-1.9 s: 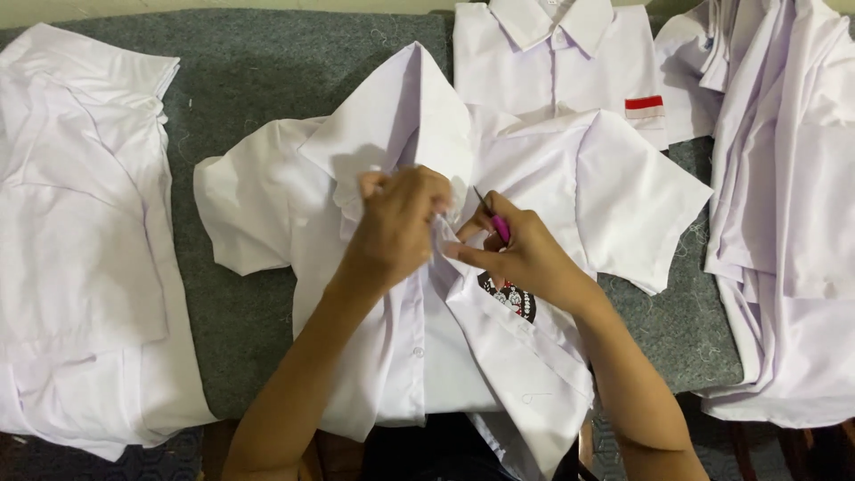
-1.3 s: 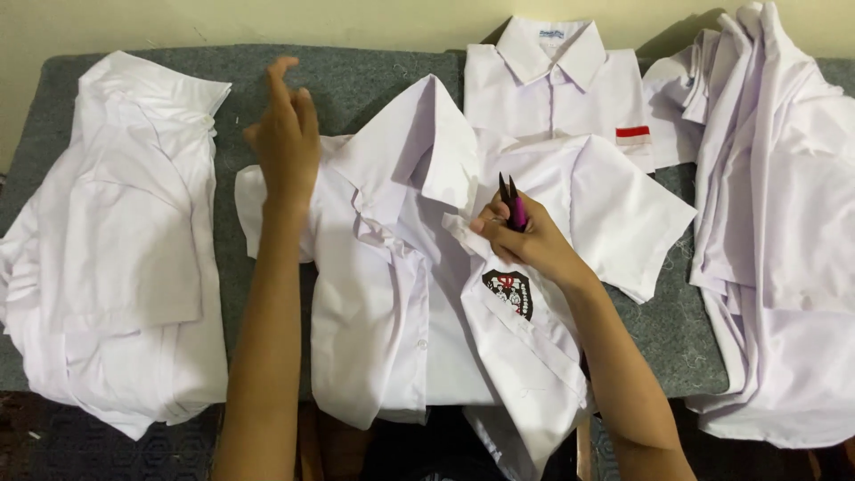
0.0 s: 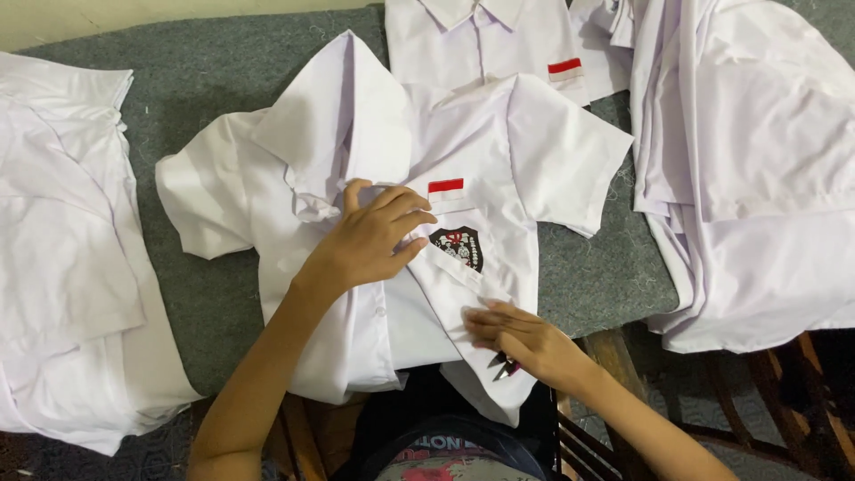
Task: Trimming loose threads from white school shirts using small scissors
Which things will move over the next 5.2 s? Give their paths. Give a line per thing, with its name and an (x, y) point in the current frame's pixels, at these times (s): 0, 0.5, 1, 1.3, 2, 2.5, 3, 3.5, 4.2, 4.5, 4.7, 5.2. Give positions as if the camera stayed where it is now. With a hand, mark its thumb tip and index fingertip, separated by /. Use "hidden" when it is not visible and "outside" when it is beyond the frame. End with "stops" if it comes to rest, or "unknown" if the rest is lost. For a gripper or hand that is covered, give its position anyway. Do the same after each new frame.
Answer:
pink and black thread snips: (508, 363) (603, 300) (526, 351) (521, 343) (522, 221) (511, 212) (496, 211) (488, 209) stops
left hand: (422, 238)/(427, 221) (405, 257)/(396, 248) (366, 271)/(375, 289) (364, 263)/(393, 264) (466, 209)/(464, 210) (468, 206)/(466, 200) (464, 201)/(464, 205) (461, 197)/(477, 196) (456, 196)/(475, 196) (461, 197)/(476, 196) (460, 195)/(474, 194) (468, 192)/(475, 191)
right hand: (481, 350)/(485, 343) (576, 278)/(593, 296) (497, 359)/(503, 342) (493, 350)/(506, 347) (514, 236)/(512, 217) (511, 226)/(502, 206) (497, 225)/(492, 208) (496, 222)/(488, 207) stops

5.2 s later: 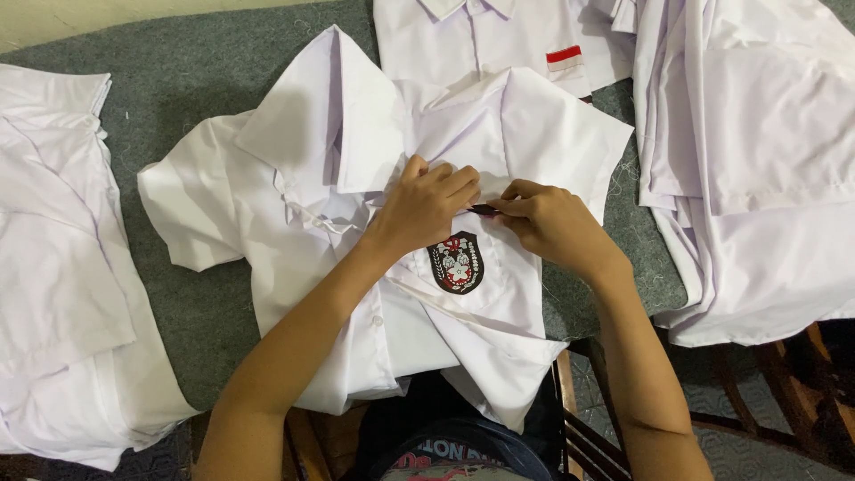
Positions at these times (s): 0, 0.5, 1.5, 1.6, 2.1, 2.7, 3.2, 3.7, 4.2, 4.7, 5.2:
pink and black thread snips: (486, 210) (489, 210) (497, 206) (497, 205) (498, 204) (509, 204) (499, 209) (498, 205) (529, 182) (600, 179) (613, 259)
left hand: (468, 193)/(475, 191) (458, 205)/(447, 208) (461, 210)/(457, 213) (464, 211)/(464, 206) (473, 207)/(470, 205) (471, 201)/(472, 199) (471, 200)/(467, 201) (469, 198)/(467, 199) (463, 189)/(467, 185) (599, 274)/(583, 262) (551, 328)/(539, 301)
right hand: (502, 222)/(486, 213) (496, 220)/(485, 207) (499, 215)/(487, 202) (498, 214)/(486, 201) (499, 211)/(487, 201) (508, 213)/(496, 199) (501, 217)/(488, 204) (498, 213)/(485, 204) (515, 191)/(504, 162) (568, 189)/(564, 174) (579, 264)/(581, 276)

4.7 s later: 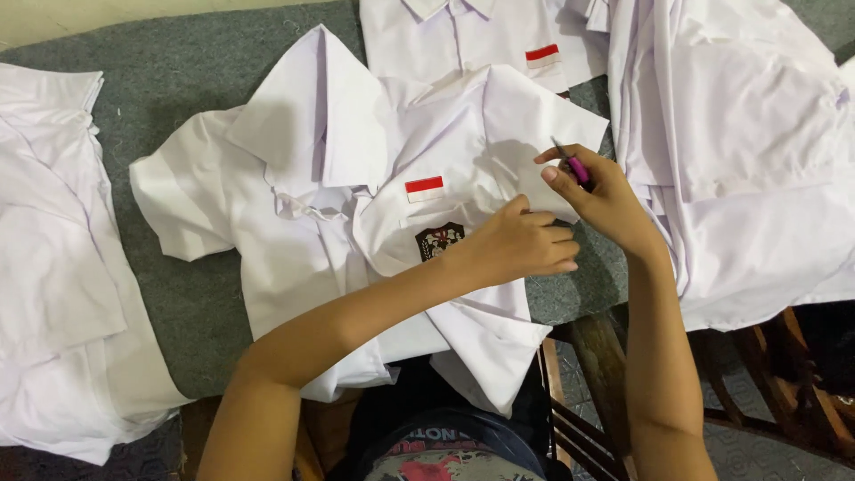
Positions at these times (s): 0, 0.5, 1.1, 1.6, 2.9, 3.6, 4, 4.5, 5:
pink and black thread snips: (574, 166) (590, 241) (587, 324) (665, 289) (602, 211) (576, 279) (571, 260) (467, 318) (466, 328)
white school shirt with badge: (382, 231) (381, 236) (386, 238) (414, 244) (405, 233) (397, 236) (393, 239) (385, 242) (379, 234)
left hand: (576, 256)/(562, 246) (532, 310)/(521, 285) (468, 233)/(464, 245) (446, 108)/(437, 123) (515, 217)/(532, 184) (477, 350)/(485, 326) (471, 327)/(463, 328) (423, 301)/(420, 310) (419, 295)/(415, 308)
right hand: (546, 176)/(542, 162) (558, 247)/(560, 259) (546, 337)/(573, 336) (608, 287)/(657, 299) (583, 190)/(564, 210) (542, 280)/(574, 292) (524, 258)/(563, 277) (443, 334)/(440, 317) (455, 317)/(439, 313)

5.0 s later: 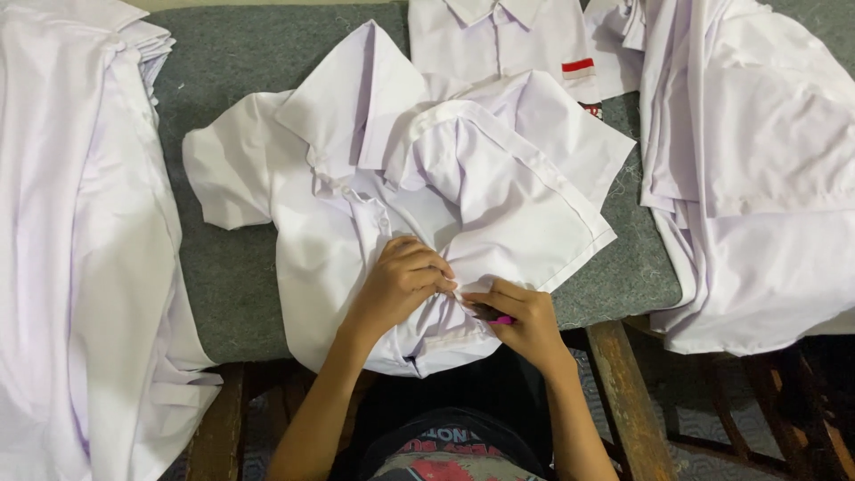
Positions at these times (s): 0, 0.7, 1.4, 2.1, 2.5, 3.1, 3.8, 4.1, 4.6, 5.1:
pink and black thread snips: (492, 315) (541, 318) (537, 317) (553, 339) (489, 331) (567, 325) (577, 339) (587, 335) (584, 328) (604, 331)
left hand: (449, 279)/(444, 290) (452, 282)/(449, 293) (455, 283)/(449, 293) (464, 295)/(461, 295) (459, 290)/(458, 290) (465, 293)/(460, 290) (496, 274)/(488, 266) (498, 363)/(474, 339) (471, 321)/(467, 322) (459, 292)/(465, 287)
right hand: (482, 304)/(467, 298) (501, 314)/(504, 306) (499, 312)/(501, 304) (516, 325)/(515, 317) (479, 325)/(474, 303) (529, 299)/(545, 326) (531, 327)/(563, 349) (542, 321)/(571, 342) (542, 316)/(569, 336) (553, 300)/(581, 334)

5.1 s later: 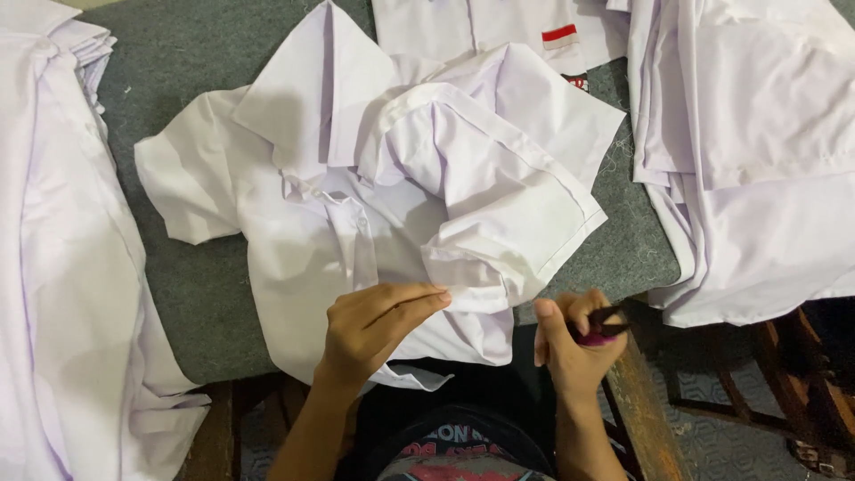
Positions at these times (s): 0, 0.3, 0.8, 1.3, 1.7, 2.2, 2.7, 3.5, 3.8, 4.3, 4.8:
pink and black thread snips: (596, 331) (543, 323) (535, 324) (533, 314) (539, 318) (525, 324) (537, 324) (516, 312) (503, 315) (494, 319) (493, 321)
left hand: (436, 304)/(443, 297) (443, 304)/(436, 299) (459, 314)/(458, 290) (455, 298)/(454, 296) (454, 299)/(451, 298) (458, 304)/(453, 298) (459, 311)/(456, 300) (461, 328)/(457, 319) (454, 329)/(439, 325) (449, 331)/(435, 330) (448, 330)/(434, 332)
right hand: (541, 300)/(572, 335) (471, 323)/(531, 327) (467, 305)/(517, 323) (462, 305)/(516, 320) (468, 307)/(521, 323) (475, 298)/(512, 321) (478, 313)/(524, 324) (499, 338)/(498, 286) (491, 338)/(480, 295) (484, 342)/(472, 302) (482, 343)/(471, 305)

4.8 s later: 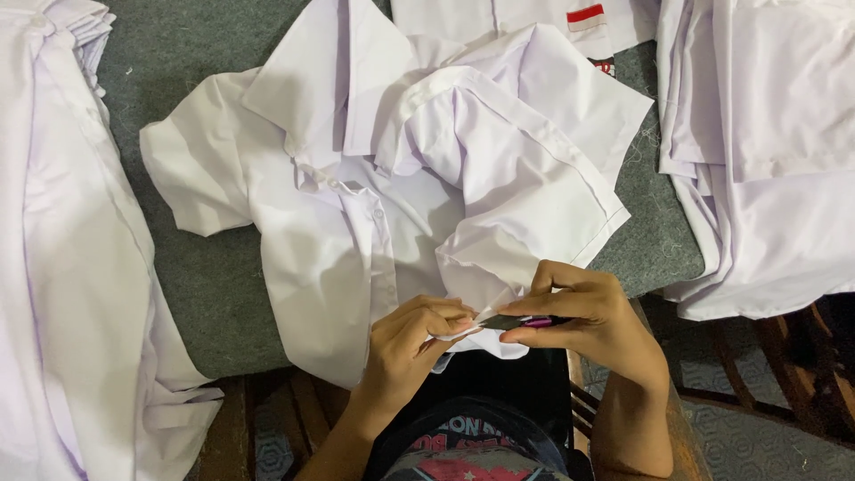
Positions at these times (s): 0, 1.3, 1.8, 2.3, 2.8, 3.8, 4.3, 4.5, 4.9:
pink and black thread snips: (521, 321) (520, 325) (521, 324) (547, 328) (538, 317) (556, 326) (532, 343) stops
left hand: (472, 330)/(458, 332) (473, 336)/(455, 335) (474, 337)/(458, 335) (475, 336)/(456, 333) (479, 335)/(457, 344) (480, 339)/(450, 330) (481, 352)/(466, 350) stops
right hand: (509, 344)/(497, 305) (509, 346)/(498, 308) (508, 344)/(497, 308) (530, 351)/(525, 304) (512, 368)/(495, 293) (551, 348)/(524, 302) (513, 363)/(531, 339) (508, 364)/(532, 339) (507, 358)/(534, 343)

